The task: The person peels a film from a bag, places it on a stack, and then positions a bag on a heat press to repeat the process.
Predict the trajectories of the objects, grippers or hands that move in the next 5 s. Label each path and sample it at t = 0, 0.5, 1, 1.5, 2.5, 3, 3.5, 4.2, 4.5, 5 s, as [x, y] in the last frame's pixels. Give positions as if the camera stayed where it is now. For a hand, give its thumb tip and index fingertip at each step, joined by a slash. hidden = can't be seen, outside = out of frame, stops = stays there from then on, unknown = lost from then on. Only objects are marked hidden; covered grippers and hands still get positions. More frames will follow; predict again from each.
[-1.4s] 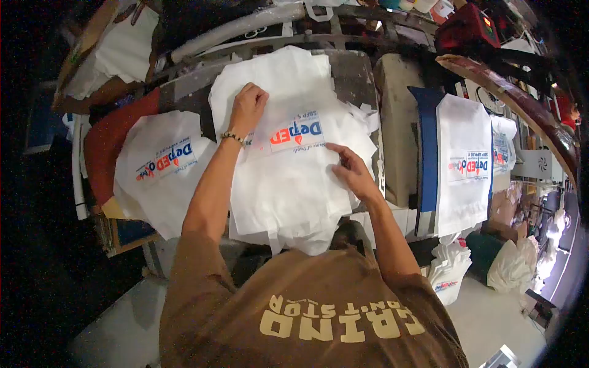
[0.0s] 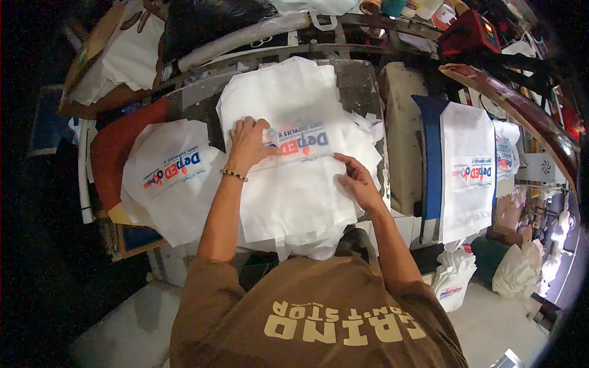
white printed tote bag: [287, 150] [287, 150] [287, 149] [287, 148] [288, 148] [288, 148] [288, 149] [286, 152] [292, 160] [461, 207]
clear transfer film: [296, 141] [296, 142] [296, 144] [296, 143] [301, 142] [302, 141] [296, 143] [278, 150] [224, 258] hidden
left hand: [276, 151]/[266, 126] [272, 143]/[267, 131] [269, 147]/[272, 142] [268, 146]/[270, 142] [280, 141]/[282, 141] [275, 138]/[278, 138] [264, 155]/[268, 154] [235, 177]/[236, 179] [218, 232]/[214, 231] [370, 197]/[370, 194]
right hand: [338, 177]/[334, 154] [338, 177]/[334, 155] [339, 177]/[335, 154] [339, 177]/[336, 154] [339, 177]/[335, 155] [339, 176]/[335, 154] [340, 177]/[335, 155] [339, 175]/[335, 154] [336, 176]/[333, 153] [485, 253]/[497, 233]

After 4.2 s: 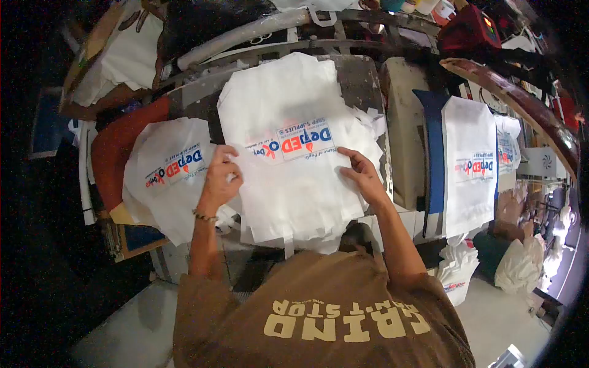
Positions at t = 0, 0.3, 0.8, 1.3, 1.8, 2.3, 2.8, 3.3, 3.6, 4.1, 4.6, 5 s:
white printed tote bag: [289, 147] [295, 155] [464, 200] [483, 210] [486, 210] [488, 244] [468, 291] [467, 284] stops
white printed tote bag: [469, 167] [469, 167] [470, 158] [470, 147] [470, 173] [445, 153] [450, 155] [473, 187] [491, 210] [493, 214] [502, 218] [503, 219]
clear transfer film: [281, 145] [227, 255] hidden hidden hidden hidden hidden hidden hidden hidden hidden hidden
clear transfer film: hidden hidden hidden hidden hidden hidden hidden hidden [475, 192] [476, 196] [486, 203] [485, 205]
left hand: [237, 173]/[238, 175] [221, 229]/[217, 228] [374, 192]/[373, 188] [458, 163]/[444, 158] [450, 155]/[450, 148] [413, 131]/[405, 113] [431, 154]/[419, 126] [450, 191]/[445, 171] [461, 208]/[459, 191] [464, 188]/[466, 178] [471, 211]/[472, 213] [470, 216]/[471, 218]
right hand: [341, 170]/[338, 149] [339, 171]/[336, 148] [488, 247]/[499, 227] [498, 230]/[503, 217] [493, 224]/[499, 210] [479, 267]/[487, 261] [450, 289]/[448, 295] [443, 281]/[434, 285] [486, 243]/[481, 237] [485, 232]/[493, 216] stops

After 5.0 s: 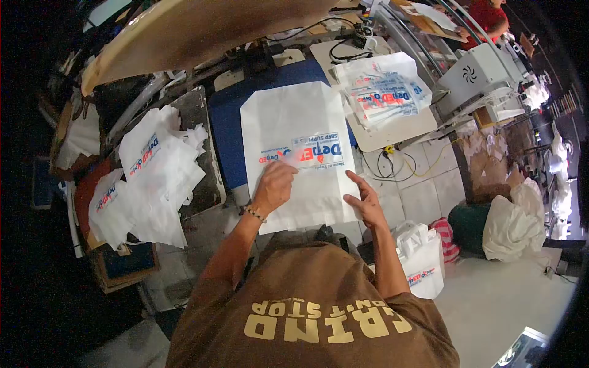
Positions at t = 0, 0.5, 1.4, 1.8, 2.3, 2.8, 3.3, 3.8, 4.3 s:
white printed tote bag: [297, 156] [300, 155] [304, 156] [308, 161] [437, 196] [424, 272] [419, 260] stops
clear transfer film: [311, 156] [316, 159] [322, 169] [350, 209] [232, 272] [226, 257] [220, 244] hidden hidden
left hand: [286, 177]/[289, 178] [292, 183]/[297, 183] [301, 194]/[308, 193] [331, 245]/[334, 242] [232, 250]/[230, 253] [209, 243]/[209, 247] [195, 241]/[192, 239] [192, 228]/[191, 225] [163, 202]/[156, 193]
right hand: [344, 197]/[347, 171] [346, 196]/[348, 170] [347, 194]/[349, 167] [349, 187]/[351, 166] [423, 233]/[436, 227] [402, 272]/[398, 270] [401, 267]/[396, 272] [349, 241]/[347, 244] [187, 202]/[192, 186]

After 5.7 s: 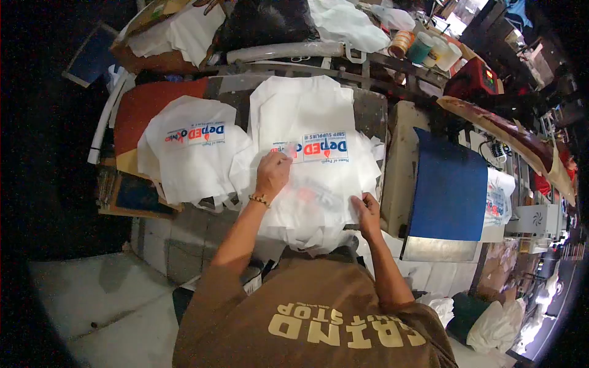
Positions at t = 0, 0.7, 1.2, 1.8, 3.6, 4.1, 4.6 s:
white printed tote bag: [306, 155] [305, 154] [305, 152] [445, 204] [447, 214] hidden hidden
white printed tote bag: hidden hidden hidden [300, 194] hidden [291, 186] [296, 170]
heat press lid with handle: [515, 143] [515, 143] [515, 143] [515, 143] hidden [442, 205] [450, 207]
left hand: [288, 161]/[289, 160] [298, 173]/[299, 171] [273, 155]/[256, 140] [275, 159]/[264, 142] unknown
right hand: [353, 196]/[355, 199] [353, 195]/[355, 199] [357, 191]/[362, 189] [475, 234]/[475, 231] unknown

